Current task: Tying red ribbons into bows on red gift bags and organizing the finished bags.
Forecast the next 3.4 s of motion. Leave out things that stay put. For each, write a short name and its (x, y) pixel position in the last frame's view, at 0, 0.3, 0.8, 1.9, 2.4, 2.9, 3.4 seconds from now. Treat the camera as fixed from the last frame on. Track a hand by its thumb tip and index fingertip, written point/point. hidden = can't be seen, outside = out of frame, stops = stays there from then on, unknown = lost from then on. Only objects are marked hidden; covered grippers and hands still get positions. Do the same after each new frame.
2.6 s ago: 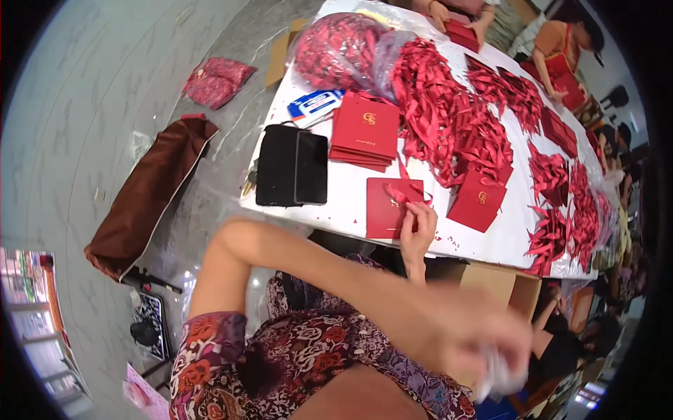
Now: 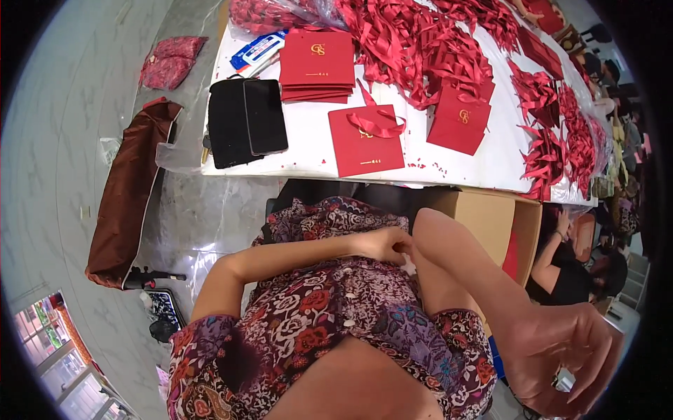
crumpled white wipe: (408, 265) hidden hidden hidden (352, 184) (239, 91) (243, 75)
left hand: (402, 261)/(414, 252) (417, 250)/(434, 229) (428, 233)/(439, 234) (417, 215)/(428, 220) (343, 178)/(352, 170) (235, 88)/(237, 82) (241, 70)/(240, 66)

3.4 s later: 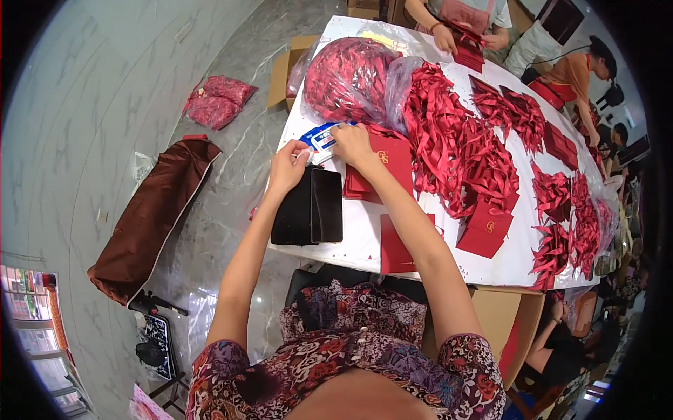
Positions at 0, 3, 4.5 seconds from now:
crumpled white wipe: (306, 156) hidden (316, 142)
left hand: (306, 151)/(304, 146) outside (315, 135)/(314, 136)
right hand: (338, 143)/(338, 135) (315, 230)/(314, 229) (335, 151)/(333, 132)

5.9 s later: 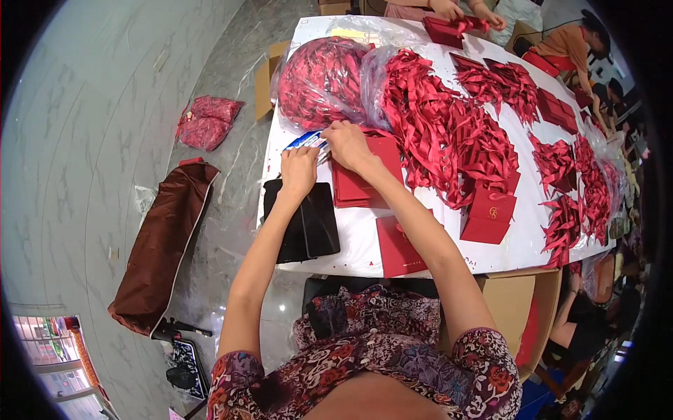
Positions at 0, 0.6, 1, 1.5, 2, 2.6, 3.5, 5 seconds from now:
red gift bag with ribbon: (401, 248) (401, 248) (401, 248) (401, 248) (405, 242) (405, 258) (399, 272) (396, 269)
left hand: (314, 160)/(318, 148) (308, 162)/(313, 152) (297, 165)/(306, 144) (300, 167)/(308, 152) (387, 229)/(384, 210) (387, 236)/(385, 223) (396, 247)/(395, 239) (400, 220)/(396, 218)
right hand: (330, 141)/(326, 136) (384, 271)/(381, 266) (382, 284)/(379, 278) (408, 252)/(407, 245) (418, 222)/(421, 214) (401, 231)/(406, 222) (399, 237)/(397, 239) (403, 216)/(402, 214)

